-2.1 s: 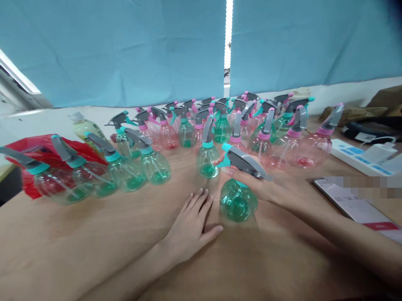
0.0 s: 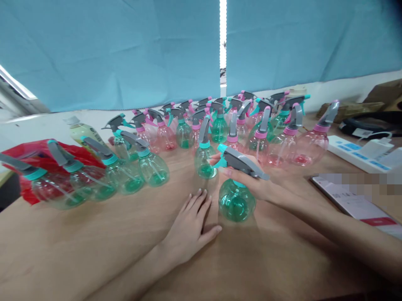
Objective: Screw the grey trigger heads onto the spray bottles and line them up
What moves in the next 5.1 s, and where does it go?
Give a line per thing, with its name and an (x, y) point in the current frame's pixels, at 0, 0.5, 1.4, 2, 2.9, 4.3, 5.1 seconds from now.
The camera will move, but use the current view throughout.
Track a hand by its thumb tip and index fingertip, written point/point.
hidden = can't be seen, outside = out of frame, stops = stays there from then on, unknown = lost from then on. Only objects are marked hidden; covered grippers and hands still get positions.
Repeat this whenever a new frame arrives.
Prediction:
green spray bottle with grey trigger: (237, 189) (237, 189) (239, 190) (238, 189) (226, 190) (177, 159) (177, 159)
left hand: (221, 228)/(212, 198) (221, 228)/(213, 198) (221, 227)/(211, 198) (221, 228)/(212, 197) (215, 230)/(207, 203) (193, 235)/(195, 213) (198, 214)/(201, 202)
right hand: (220, 173)/(214, 163) (220, 172)/(215, 167) (222, 168)/(239, 175) (219, 175)/(215, 162) (230, 204)/(232, 180) (188, 168)/(189, 156) (194, 157)/(207, 151)

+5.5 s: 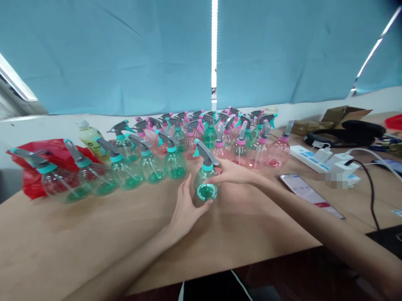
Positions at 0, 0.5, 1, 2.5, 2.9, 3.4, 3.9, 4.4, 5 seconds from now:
green spray bottle with grey trigger: (207, 178) (234, 190) (236, 187) (219, 173) (219, 172) (220, 173) stops
right hand: (206, 183)/(198, 163) (230, 187)/(225, 166) (229, 169)/(225, 155) (207, 156)/(205, 154) (206, 155)/(205, 154) (208, 158)/(206, 155) (210, 158)/(221, 161) (210, 159)/(212, 159) (210, 160)/(205, 149)

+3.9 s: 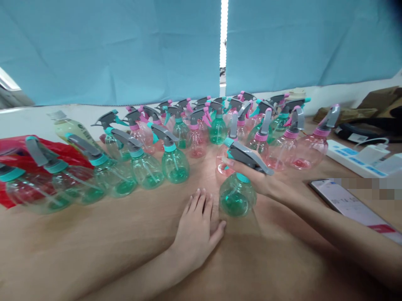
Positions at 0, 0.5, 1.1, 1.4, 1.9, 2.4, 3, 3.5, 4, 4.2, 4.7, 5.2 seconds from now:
right hand: (223, 164)/(238, 167) (224, 165)/(225, 164) (222, 166)/(215, 149) (223, 167)/(214, 152) (231, 171)/(214, 157) (235, 169)/(243, 170) (223, 164)/(229, 165) (223, 164)/(219, 162) (221, 164)/(217, 157) (222, 163)/(214, 151) (229, 166)/(234, 168) (230, 168)/(238, 169)

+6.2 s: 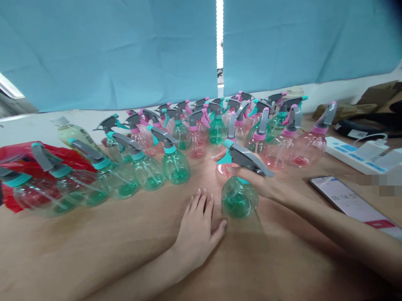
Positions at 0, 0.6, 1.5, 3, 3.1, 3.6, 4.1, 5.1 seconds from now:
green spray bottle with grey trigger: (240, 188) (240, 188) (240, 188) (240, 188) (239, 188) (240, 185) (210, 174) (201, 157)
left hand: (224, 222)/(213, 197) (223, 221)/(213, 196) (223, 221)/(213, 196) (222, 221)/(213, 196) (223, 220)/(213, 196) (222, 219)/(212, 196) (229, 235)/(223, 213) (229, 235)/(227, 212)
right hand: (233, 171)/(234, 169) (232, 172)/(219, 166) (233, 171)/(244, 169) (224, 168)/(227, 156) (222, 166)/(229, 157) (241, 194)/(241, 166) (205, 175)/(212, 159) (208, 154)/(214, 143)

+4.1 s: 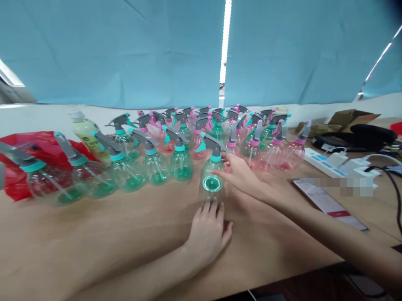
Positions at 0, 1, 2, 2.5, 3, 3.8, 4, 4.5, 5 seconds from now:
green spray bottle with grey trigger: (214, 171) (205, 157) stops
pink spray bottle with grey trigger: (229, 153) (229, 153) (238, 171) (234, 203) (258, 205) (264, 185) (263, 185) (262, 184) (259, 186)
left hand: (228, 223)/(223, 206) (229, 223)/(227, 205) (229, 213)/(222, 192) (246, 224)/(226, 184) (268, 228)/(242, 187) (244, 222)/(233, 193) (244, 222)/(234, 194) stops
right hand: (211, 171)/(216, 158) (215, 153)/(219, 145) (235, 170)/(240, 164) (234, 208)/(228, 182) (246, 180)/(246, 185) (253, 166)/(249, 169) (252, 167)/(245, 166) (251, 169)/(242, 158) (253, 172)/(248, 159)

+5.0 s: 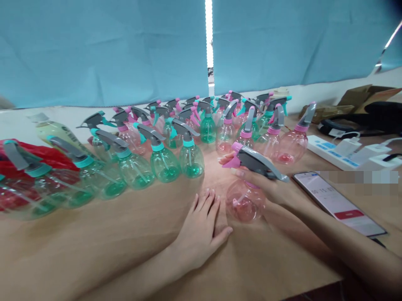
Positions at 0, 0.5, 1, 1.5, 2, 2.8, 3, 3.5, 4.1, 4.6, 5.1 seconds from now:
pink spray bottle with grey trigger: (246, 191) (234, 188) (215, 182) (211, 181) (213, 182) (212, 182) (213, 181) (212, 183) (213, 184) (216, 185) (219, 186)
left hand: (232, 229)/(223, 199) (222, 223)/(216, 199) (205, 212)/(201, 194) stops
right hand: (240, 174)/(235, 157) (224, 165)/(220, 156) (200, 162)/(197, 156) (197, 161)/(203, 164) (198, 159)/(195, 149) (199, 164)/(191, 153) (197, 166)/(190, 153) (196, 165)/(190, 146) (199, 165)/(195, 158) (201, 158)/(207, 172) (202, 163)/(205, 172)

